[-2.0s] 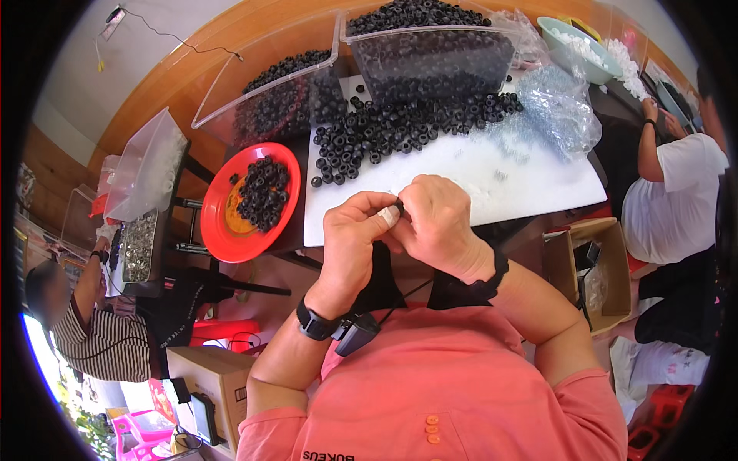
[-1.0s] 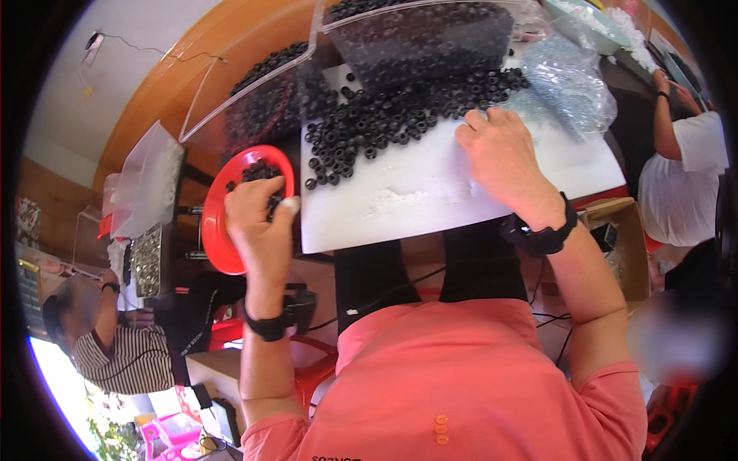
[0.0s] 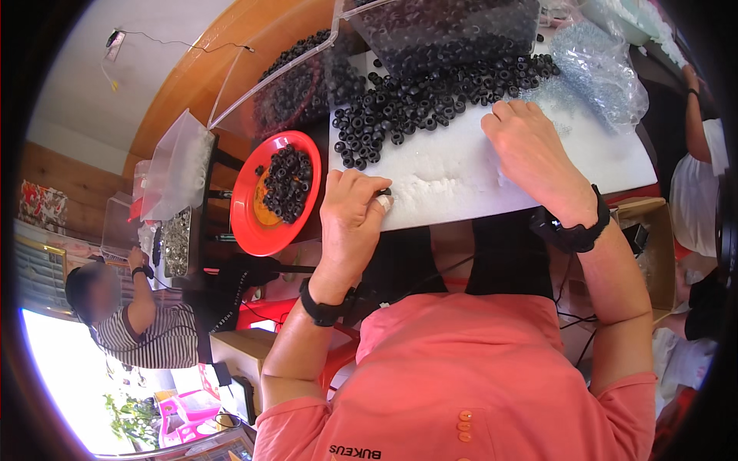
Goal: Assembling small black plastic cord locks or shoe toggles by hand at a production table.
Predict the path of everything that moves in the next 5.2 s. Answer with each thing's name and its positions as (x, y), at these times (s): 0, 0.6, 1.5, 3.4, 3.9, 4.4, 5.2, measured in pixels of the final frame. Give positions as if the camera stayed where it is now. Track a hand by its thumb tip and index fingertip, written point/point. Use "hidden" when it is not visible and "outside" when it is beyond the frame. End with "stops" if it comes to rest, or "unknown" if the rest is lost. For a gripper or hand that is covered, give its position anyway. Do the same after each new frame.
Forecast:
round black cord lock housing: (385, 192) (369, 202) (400, 200) (465, 209) (411, 186) (365, 179) (354, 192)
small metal spring: hidden (438, 191) (399, 195) hidden hidden hidden hidden
left hand: (386, 200)/(386, 186) (358, 209)/(364, 195) (399, 203)/(403, 188) (457, 216)/(462, 200) (412, 197)/(416, 179) (365, 189)/(367, 170) (352, 200)/(353, 179)
right hand: (506, 142)/(500, 134) (449, 194)/(445, 188) (412, 193)/(405, 186) (433, 131)/(420, 109) (463, 154)/(459, 148) (436, 163)/(433, 163) (400, 159)/(399, 153)

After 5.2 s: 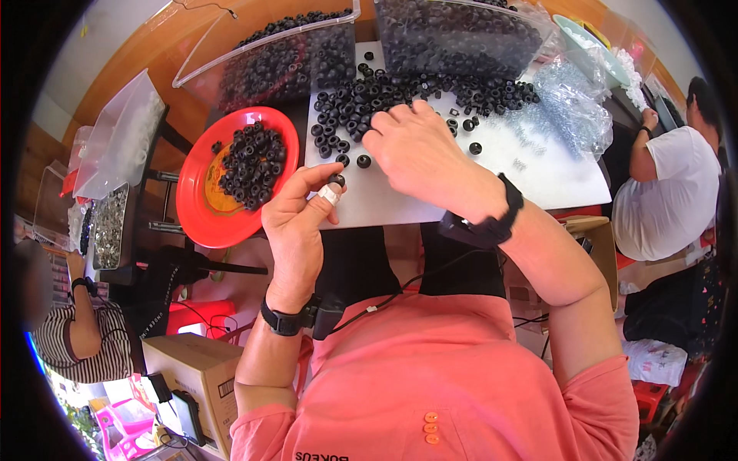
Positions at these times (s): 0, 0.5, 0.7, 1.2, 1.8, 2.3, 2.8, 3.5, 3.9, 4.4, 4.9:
round black cord lock housing: (337, 181) (395, 149) (412, 134) (395, 143) (409, 173) (408, 175) (408, 178) (408, 176) (412, 182) (408, 179) (417, 183)
small black cord lock plunger: hidden (411, 196) (397, 208) (390, 212) (416, 159) (413, 166) (414, 170) (415, 169) (419, 174) (414, 172) (425, 176)
left hand: (334, 190)/(336, 167) (389, 155)/(392, 137) (404, 140)/(409, 126) (387, 147)/(392, 130) (404, 177)/(408, 162) (404, 178)/(407, 166) (405, 181)/(407, 169) (404, 179)/(406, 168) (409, 186)/(410, 172) (404, 180)/(406, 170) (414, 184)/(416, 172)
right hand: (386, 154)/(383, 148) (418, 204)/(418, 196) (406, 216)/(411, 209) (400, 217)/(396, 203) (422, 163)/(419, 152) (417, 169)/(413, 160) (420, 169)/(418, 166) (422, 173)/(423, 165) (428, 180)/(427, 173) (421, 177)/(424, 170) (437, 175)/(435, 173)

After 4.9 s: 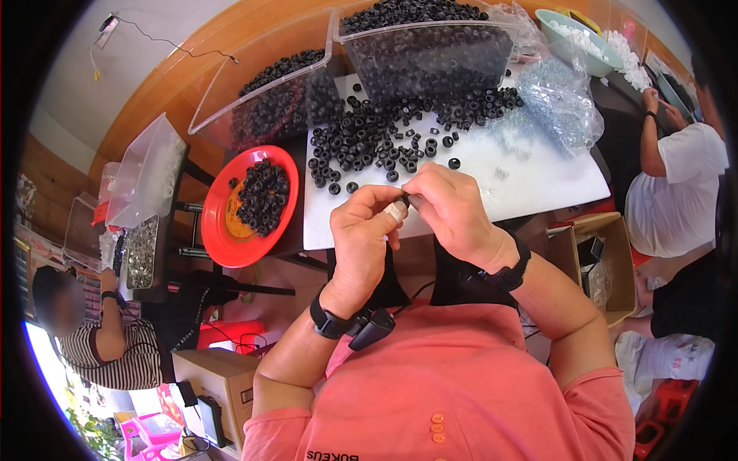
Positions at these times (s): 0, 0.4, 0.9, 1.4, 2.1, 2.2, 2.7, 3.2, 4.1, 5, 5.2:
round black cord lock housing: (402, 202) (404, 204) (409, 210) (362, 225) hidden hidden hidden hidden hidden hidden hidden
left hand: (398, 202)/(401, 192) (400, 204)/(403, 194) (401, 210)/(410, 210) (358, 219)/(366, 223) (450, 204)/(455, 191) (465, 197)/(471, 182) (477, 179)/(478, 156) (488, 160)/(484, 153) (482, 161)/(480, 155) (464, 163)/(464, 152) (473, 165)/(475, 152)
right hand: (418, 193)/(413, 191) (416, 199)/(412, 195) (405, 213)/(415, 202) (357, 225)/(371, 222) (502, 182)/(501, 175) (503, 182)/(502, 175) (495, 145)/(495, 139) (497, 144)/(492, 138) (491, 147)/(489, 137) stops

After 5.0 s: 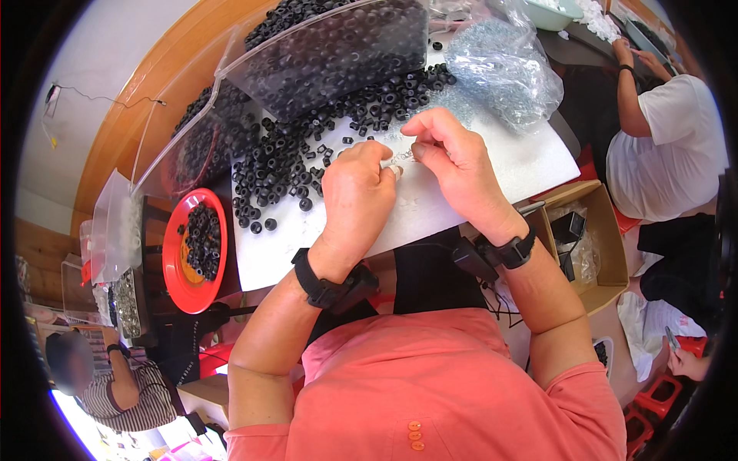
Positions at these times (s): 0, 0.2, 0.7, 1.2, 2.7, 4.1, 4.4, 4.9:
tangled small metal springs: (405, 157) (404, 161) (399, 157) (401, 169) (367, 196) (362, 212) (365, 199) (373, 209)
left hand: (390, 168)/(387, 156) (398, 169)/(397, 155) (395, 164)/(391, 158) (393, 172)/(387, 169) (355, 197)/(364, 206) (345, 200)/(364, 219) (369, 219)/(359, 196) (362, 210)/(368, 219)
right hand: (418, 148)/(412, 132) (415, 151)/(411, 136) (427, 157)/(418, 139) (403, 153)/(397, 143) (386, 196)/(366, 181) (377, 208)/(380, 188) (387, 195)/(389, 174) (382, 200)/(383, 183)

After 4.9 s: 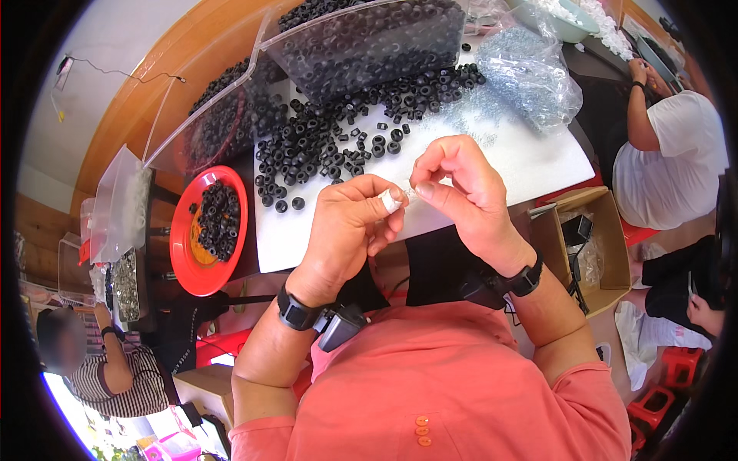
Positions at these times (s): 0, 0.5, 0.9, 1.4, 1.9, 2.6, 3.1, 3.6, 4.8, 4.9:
tangled small metal springs: (411, 191) (409, 193) (413, 177) (409, 188) (433, 160) (421, 183) hidden hidden hidden hidden
round black cord lock housing: (393, 148) (393, 148) (393, 148) (393, 148) (395, 148) (397, 195) (368, 224) (333, 227) (340, 215) (340, 216)
left hand: (399, 192)/(403, 202) (403, 196)/(404, 202) (376, 181)/(382, 188) (399, 180)/(408, 189) (389, 155)/(393, 145) (397, 206)/(396, 192) (366, 217)/(374, 207) (333, 226)/(341, 212) (341, 213)/(349, 200) (339, 214)/(347, 201)
right hand: (421, 184)/(423, 167) (416, 185)/(414, 171) (430, 170)/(421, 165) (415, 191)/(407, 183) (442, 161)/(444, 151) (429, 184)/(430, 175) (378, 238)/(372, 221) (380, 166)/(373, 164) (360, 166)/(352, 163) (360, 163)/(350, 161)

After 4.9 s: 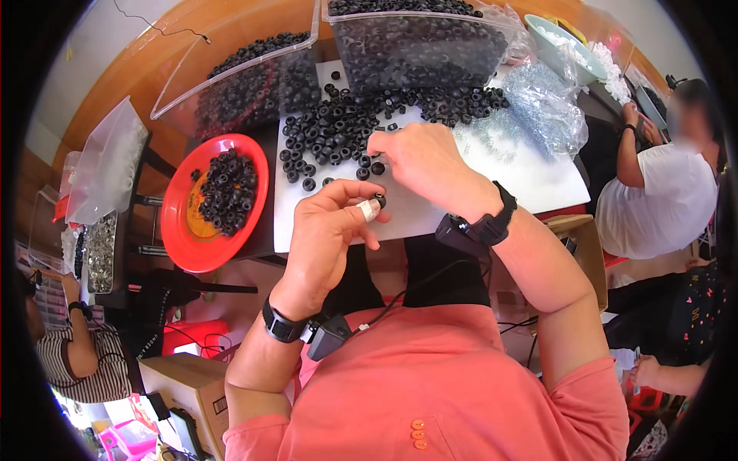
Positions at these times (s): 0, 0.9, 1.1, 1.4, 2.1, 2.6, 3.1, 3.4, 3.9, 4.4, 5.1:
round black cord lock housing: (379, 201) (386, 201) (379, 205) (381, 207) (385, 204) (393, 204) (401, 198) (404, 197) (398, 199) stops
small black cord lock plunger: hidden hidden (413, 178) (413, 181) hidden hidden (420, 178) (412, 181) (406, 189) (403, 193) (402, 194)
left hand: (373, 200)/(381, 190) (380, 207)/(392, 195) (376, 209)/(387, 197) (375, 213)/(387, 197) (382, 208)/(389, 194) (387, 207)/(395, 192) (400, 205)/(406, 189) (401, 202)/(405, 188) (399, 202)/(401, 193) (393, 205)/(397, 195) (395, 204)/(395, 196)
right hand: (390, 157)/(380, 154) (389, 161)/(388, 156) (422, 176)/(418, 174) (427, 178)/(423, 176) (419, 189)/(418, 185) (427, 179)/(425, 176) (425, 181)/(428, 175) (418, 186)/(417, 176) (411, 192)/(407, 184) (408, 196)/(406, 188) (412, 202)/(414, 194)

